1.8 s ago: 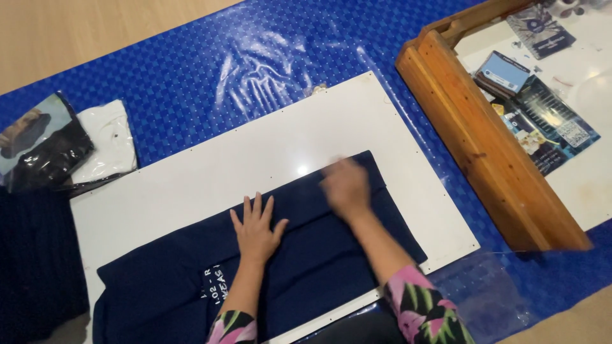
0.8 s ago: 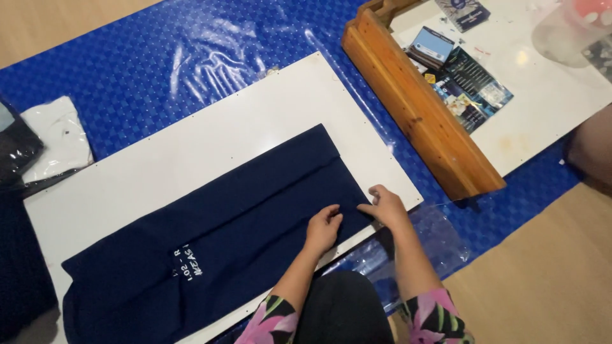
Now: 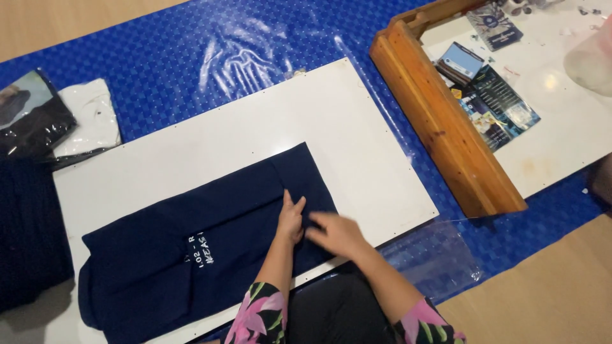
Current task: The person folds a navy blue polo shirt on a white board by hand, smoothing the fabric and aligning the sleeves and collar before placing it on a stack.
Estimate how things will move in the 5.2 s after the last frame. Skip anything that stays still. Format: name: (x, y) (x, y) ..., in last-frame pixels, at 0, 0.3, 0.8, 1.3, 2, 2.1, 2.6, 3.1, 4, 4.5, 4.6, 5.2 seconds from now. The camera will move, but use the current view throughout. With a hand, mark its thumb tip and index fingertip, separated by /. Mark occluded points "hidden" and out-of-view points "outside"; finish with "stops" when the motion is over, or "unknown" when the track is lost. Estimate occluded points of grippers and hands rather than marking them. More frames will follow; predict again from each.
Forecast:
navy blue polo shirt: (215, 244) (214, 243) (217, 245) (219, 246) (203, 254) (205, 252) (220, 238) (210, 226) (204, 218) (199, 222) (204, 220) (204, 219)
left hand: (299, 197)/(284, 191) (304, 194)/(285, 182) (305, 203)/(285, 182) (301, 202)/(298, 190) (306, 198)/(297, 186) (309, 197)/(300, 184) (216, 210)/(221, 196) (190, 246)/(186, 238) (155, 257)/(157, 257) (152, 263)/(160, 275) (163, 261)/(161, 264) (152, 259)/(158, 260)
right hand: (310, 230)/(311, 214) (293, 178)/(294, 159) (317, 206)/(316, 180) (350, 227)/(356, 216) (294, 268)/(294, 256) (284, 282)/(291, 273) (271, 313)/(259, 289) (263, 266)/(259, 255) (269, 223)/(275, 224) (258, 223)/(269, 223) (264, 222)/(270, 220) (264, 223)/(269, 222)

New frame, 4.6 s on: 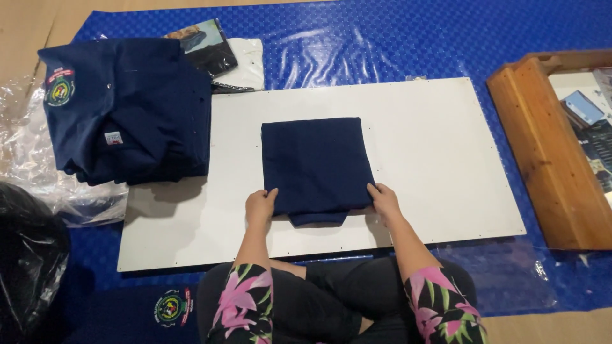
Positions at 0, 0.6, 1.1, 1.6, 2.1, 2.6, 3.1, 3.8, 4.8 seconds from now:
navy blue polo shirt: (317, 168) (314, 169) (314, 170) (315, 170) (317, 176) (315, 175) (316, 178) stops
left hand: (275, 189)/(267, 193) (263, 186)/(263, 190) (260, 185)/(263, 191) (269, 189)/(264, 198) (271, 193)/(260, 197) (267, 187)/(263, 192) (262, 161)/(262, 166) (263, 134)/(254, 134) (268, 184)/(251, 175)
right hand: (368, 185)/(368, 188) (365, 188)/(365, 190) (371, 180)/(370, 187) (355, 188)/(365, 194) (364, 183)/(376, 165) (334, 186)/(350, 165) (330, 175)/(343, 155) (328, 175)/(341, 159) (350, 185)/(356, 164)

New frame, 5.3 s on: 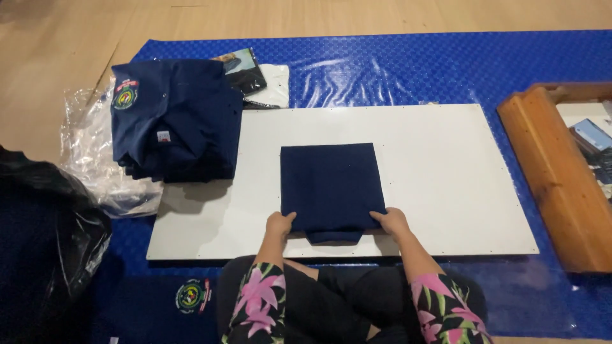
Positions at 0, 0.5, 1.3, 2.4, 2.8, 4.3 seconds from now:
navy blue polo shirt: (331, 190) (333, 193) (339, 194) (334, 193) (333, 194) (336, 208)
left hand: (295, 214)/(283, 218) (292, 226)/(286, 232) (268, 155)/(272, 149) (284, 213)/(282, 217) (282, 207)/(279, 211) (291, 161)/(293, 161)
right hand: (367, 213)/(379, 215) (376, 219)/(379, 221) (403, 156)/(408, 144) (381, 207)/(383, 211) (372, 207)/(374, 205) (370, 156)/(375, 161)

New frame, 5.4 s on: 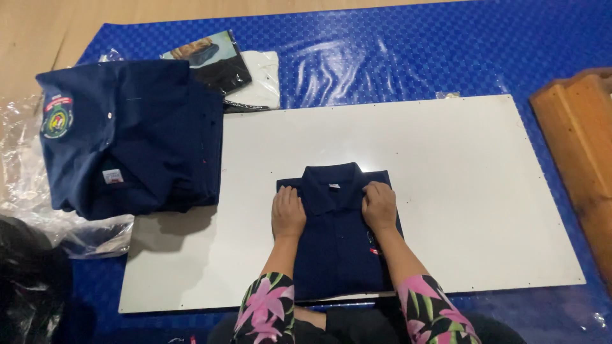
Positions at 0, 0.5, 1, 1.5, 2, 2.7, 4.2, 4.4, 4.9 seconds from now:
left hand: (298, 198)/(294, 191) (303, 203)/(286, 186) (295, 199)/(281, 185) (290, 197)/(272, 186) stops
right hand: (368, 193)/(364, 190) (359, 191)/(368, 172) (356, 191)/(373, 171) (354, 191)/(376, 172) (354, 191)/(375, 173) (354, 191)/(378, 173) (354, 191)/(377, 174) (354, 191)/(377, 174) (358, 191)/(372, 175)

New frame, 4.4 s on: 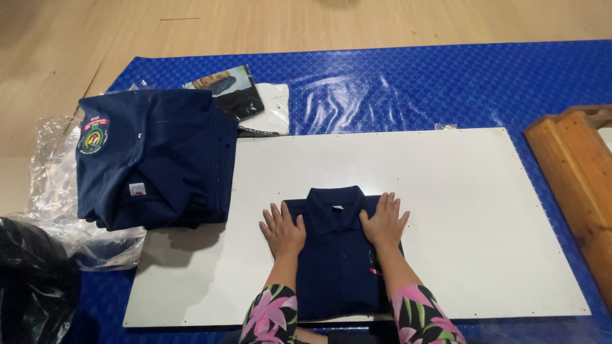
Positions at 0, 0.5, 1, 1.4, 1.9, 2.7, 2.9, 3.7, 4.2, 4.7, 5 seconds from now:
navy blue polo shirt: (340, 255) (342, 255) (342, 254) (342, 255) (340, 254) (349, 252) (349, 253) (347, 244) stops
left hand: (300, 216)/(283, 205) (302, 215)/(283, 204) (302, 215)/(283, 205) (302, 215)/(283, 205) (301, 214)/(282, 204) (340, 265)/(331, 246) (341, 266)/(331, 245) (298, 279)/(285, 276) (301, 272)/(291, 270) (302, 273)/(292, 269) (296, 265)/(288, 264)
right hand: (362, 211)/(384, 195) (366, 211)/(379, 196) (366, 211)/(380, 195) (367, 210)/(380, 195) (369, 207)/(379, 194) (344, 262)/(355, 242) (344, 263)/(356, 242) (400, 274)/(411, 268) (397, 276)/(405, 274) (397, 270)/(405, 273) (400, 270)/(407, 271)

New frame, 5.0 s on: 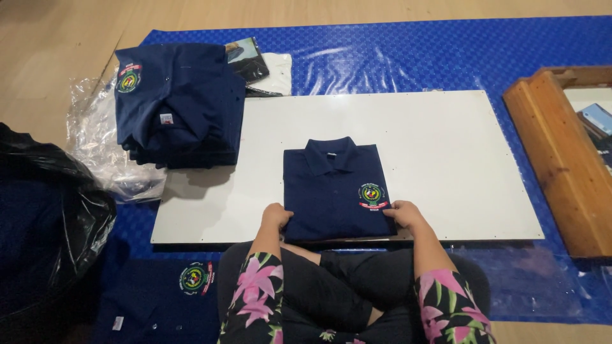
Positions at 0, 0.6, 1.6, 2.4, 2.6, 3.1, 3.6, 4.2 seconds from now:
navy blue polo shirt: (336, 192) (336, 192) (343, 197) (178, 288) (150, 341) (175, 326) (162, 333) (177, 329)
left hand: (292, 212)/(284, 212) (292, 204)/(284, 206) (302, 187)/(292, 184) (113, 331)/(102, 322) outside outside outside outside
right hand: (380, 212)/(387, 215) (375, 198)/(387, 198) (380, 190)/(385, 183) (202, 229)/(194, 216) (163, 266)/(155, 258) (201, 268)/(202, 258) (189, 278)/(187, 266) (228, 275)/(223, 264)

